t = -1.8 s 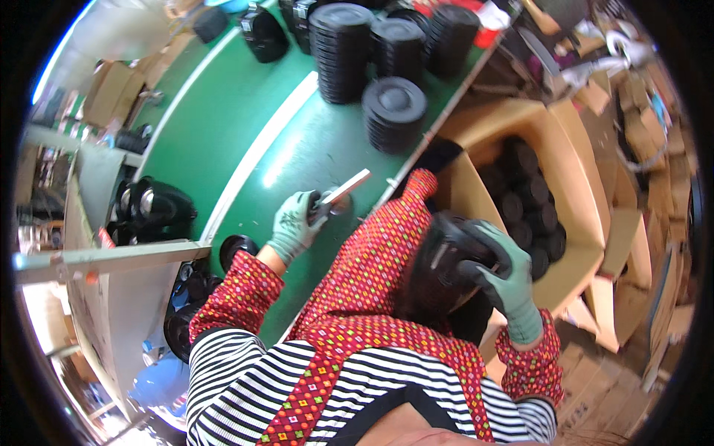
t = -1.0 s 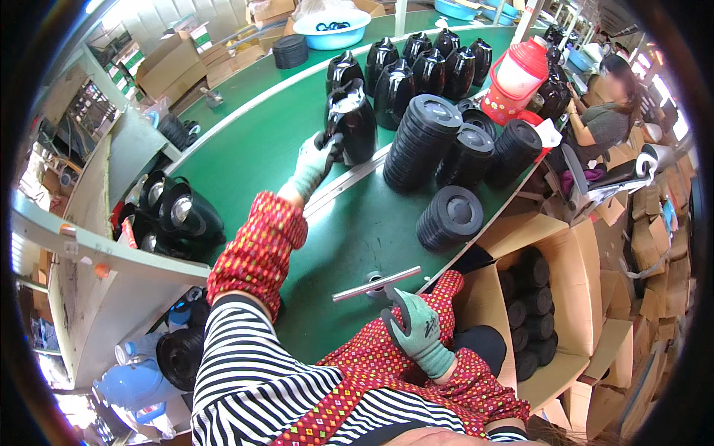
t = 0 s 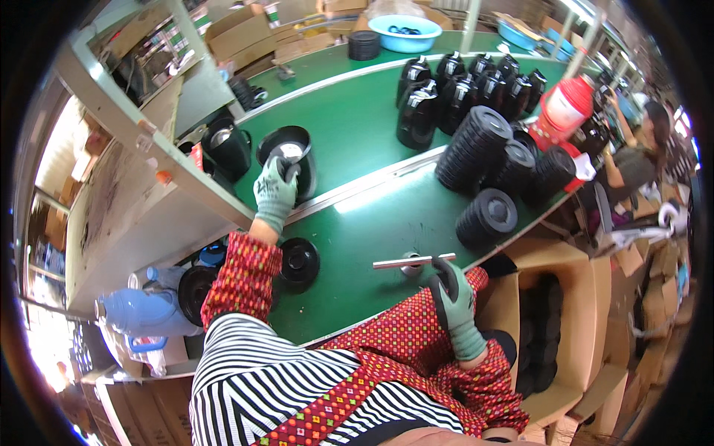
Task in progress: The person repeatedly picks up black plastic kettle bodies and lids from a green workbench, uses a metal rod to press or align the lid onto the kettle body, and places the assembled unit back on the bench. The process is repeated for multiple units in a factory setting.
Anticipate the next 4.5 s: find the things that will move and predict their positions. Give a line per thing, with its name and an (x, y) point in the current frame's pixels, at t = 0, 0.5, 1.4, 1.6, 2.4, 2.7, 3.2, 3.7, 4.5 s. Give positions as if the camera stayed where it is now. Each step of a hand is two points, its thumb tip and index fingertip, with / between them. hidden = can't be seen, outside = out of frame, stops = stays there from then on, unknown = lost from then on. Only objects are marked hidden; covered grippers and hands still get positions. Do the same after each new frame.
black plastic kettle body: (288, 162) (474, 288) (392, 280) (398, 278) (456, 319) (474, 318) (466, 320) (463, 336) (451, 340)
round black plastic lid: (498, 212) (498, 212) (490, 207) (490, 216) (523, 352) (534, 342) (529, 354) (514, 373) (516, 390)
left hand: (297, 169)/(286, 162) (424, 315)/(447, 290) (381, 268)/(400, 265) (389, 275)/(409, 273) (426, 322)/(443, 291) (444, 305)/(447, 265) (436, 311)/(455, 274) (439, 318)/(463, 292) (439, 341)/(465, 318)
right hand: (429, 280)/(436, 262) (490, 290)/(474, 274) (472, 219)/(490, 186) (475, 228)/(498, 192) (503, 361)/(523, 309) (546, 333)/(532, 299) (516, 343)/(529, 308) (511, 351)/(510, 320) (476, 423)/(531, 360)

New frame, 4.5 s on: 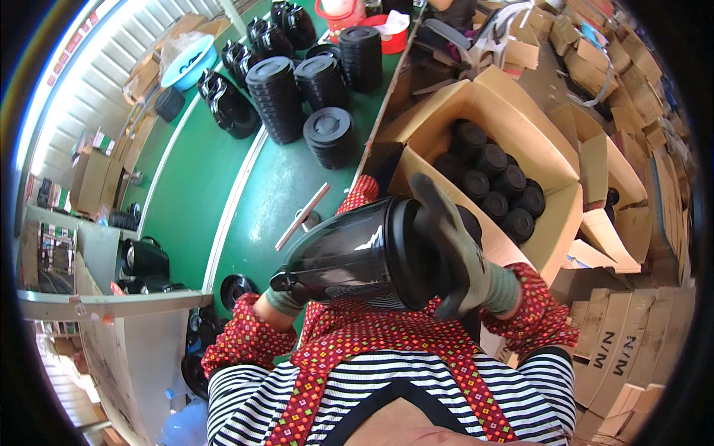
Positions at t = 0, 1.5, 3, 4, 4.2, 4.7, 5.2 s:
black plastic kettle body: (348, 254) (410, 249) stops
metal T-handle wrench: (305, 217) (337, 188) hidden (398, 157) (408, 167) (398, 166) (397, 162)
round black plastic lid: (415, 252) (410, 216) stops
left hand: (351, 261)/(367, 223) (312, 222)/(314, 198) (400, 224)/(396, 162) (391, 212)/(402, 182) (391, 221)/(404, 196) (473, 235)/(478, 211) (475, 235)/(490, 215)
right hand: (428, 310)/(414, 210) (394, 188)/(383, 162) (405, 225)/(397, 189) (435, 196)/(416, 175) (390, 162)/(366, 145) (393, 190)/(378, 182) (391, 212)/(374, 194)

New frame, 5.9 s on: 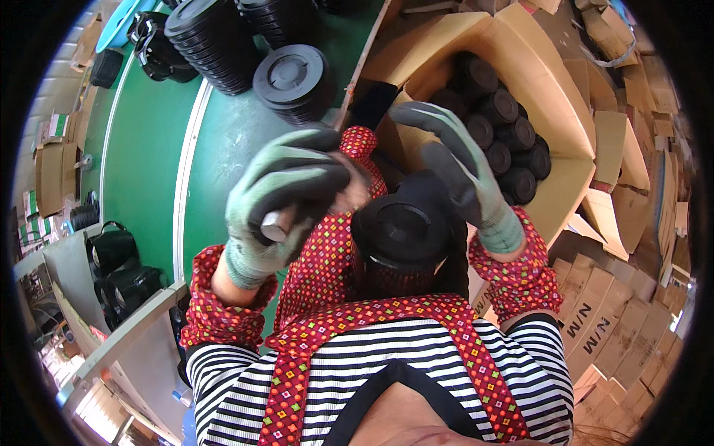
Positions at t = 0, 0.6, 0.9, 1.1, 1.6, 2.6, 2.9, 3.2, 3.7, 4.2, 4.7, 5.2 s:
black plastic kettle body: (399, 273) (381, 284) (335, 229) (255, 218) (153, 111) (158, 95) stops
black plastic kettle body: (113, 251) (113, 251) (113, 251) (113, 251) (113, 251) (115, 213) (203, 232) (341, 219) (286, 242) (281, 220) (305, 266) (337, 271)
metal T-handle wrench: (318, 201) (251, 230) (192, 280) stops
round black plastic lid: (400, 231) (401, 228) (409, 155) hidden hidden hidden hidden hidden hidden hidden hidden hidden
round black plastic lid: (290, 75) (290, 75) (290, 75) (290, 75) (290, 75) (290, 75) (290, 75) (290, 75) (290, 75) (287, 105) (381, 259) (437, 231)
left hand: (324, 199)/(337, 176) (283, 240)/(271, 202) (315, 299)/(271, 228) (252, 278)/(242, 239) (151, 111)/(154, 121) (146, 221)/(129, 218) (248, 274)/(231, 258) (233, 226)/(215, 192) (260, 232)/(282, 201) (263, 222)/(288, 199) (317, 267)/(316, 219) (277, 248)/(251, 215)
right hand: (421, 152)/(397, 125) (414, 258)/(415, 202) (433, 151)/(397, 129) (343, 148)/(316, 144) (319, 217)/(307, 197) (246, 225)/(229, 153) (219, 217)/(227, 168) (434, 201)/(389, 183) (279, 131)/(265, 85) (283, 147)/(267, 75) (374, 316)/(364, 201) (447, 228)/(412, 141)

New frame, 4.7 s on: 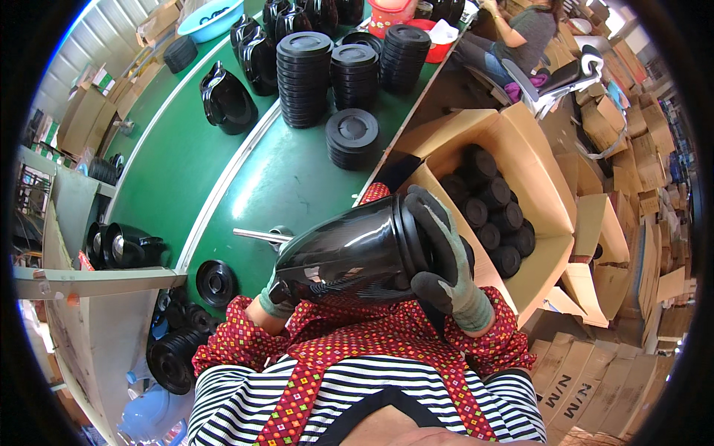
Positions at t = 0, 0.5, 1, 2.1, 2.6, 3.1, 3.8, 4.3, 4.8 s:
black plastic kettle body: (348, 252) (391, 247) (377, 263) (415, 281) (386, 315) (406, 268) (406, 298) (417, 269) (417, 269)
metal T-handle wrench: (274, 237) (274, 237) (274, 237) (274, 237) (274, 237) (274, 237) (269, 240) (361, 215) (388, 226)
round black plastic lid: (418, 240) (455, 230) (452, 257) (470, 283) (452, 327) (468, 266) (409, 253) (410, 239) (410, 239)
left hand: (341, 276)/(349, 236) (322, 240)/(308, 208) (325, 259)/(315, 215) (361, 257)/(359, 212) (371, 294)/(398, 268) (341, 244)/(349, 225) (254, 255)/(263, 215) (321, 223)/(345, 192) (449, 280)/(466, 242)
right hand: (409, 284)/(412, 200) (465, 217)/(442, 175) (440, 238)/(408, 212) (469, 254)/(447, 225) (419, 377)/(429, 315) (470, 242)/(453, 218) (394, 228)/(407, 231) (428, 211)/(416, 183) (400, 210)/(394, 203)

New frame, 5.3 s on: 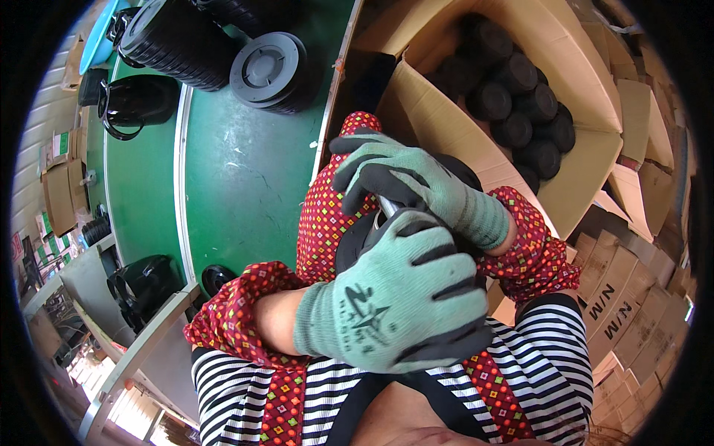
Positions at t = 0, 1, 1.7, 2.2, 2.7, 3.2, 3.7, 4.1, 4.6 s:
black plastic kettle body: (355, 254) (355, 254) (355, 254) (355, 254) (355, 254) (355, 254) (355, 254) (396, 290) (385, 288)
metal T-handle wrench: (389, 212) (368, 207) (379, 220) (396, 218) (391, 198) (262, 149) (231, 220) stops
round black plastic lid: (363, 234) (363, 234) (363, 234) (363, 234) (363, 234) (363, 234) (363, 234) (397, 236) (388, 233)
left hand: (455, 347)/(473, 308) (438, 275)/(454, 212) (341, 238)/(369, 160) (376, 210)/(393, 173) (370, 158)/(385, 129) (242, 202)/(235, 170) (193, 234)/(160, 221) (269, 207)/(265, 145) (304, 157)/(279, 112)
right hand: (369, 193)/(357, 192) (390, 244)/(363, 197) (373, 258)/(392, 189) (387, 249)/(424, 195) (406, 214)/(422, 161) (456, 107)/(438, 64) (544, 150)/(527, 108) (479, 212)/(443, 149) (461, 232)/(437, 166)

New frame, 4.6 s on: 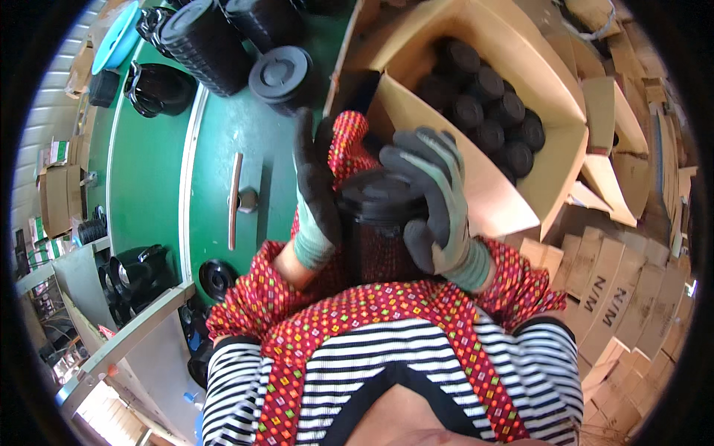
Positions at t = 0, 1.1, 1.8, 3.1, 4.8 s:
black plastic kettle body: (382, 245) (392, 281) (386, 252) (381, 238) (381, 238)
round black plastic lid: (382, 195) (388, 229) (380, 199) (378, 188) (175, 276)
left hand: (311, 140)/(290, 111) (193, 216)/(216, 155) (312, 151)/(362, 152) (213, 147)/(245, 108) (204, 291)/(187, 287)
right hand: (440, 182)/(416, 139) (462, 135)/(361, 183) (454, 150)/(438, 120) (524, 149)/(491, 107) (260, 162)/(242, 117)

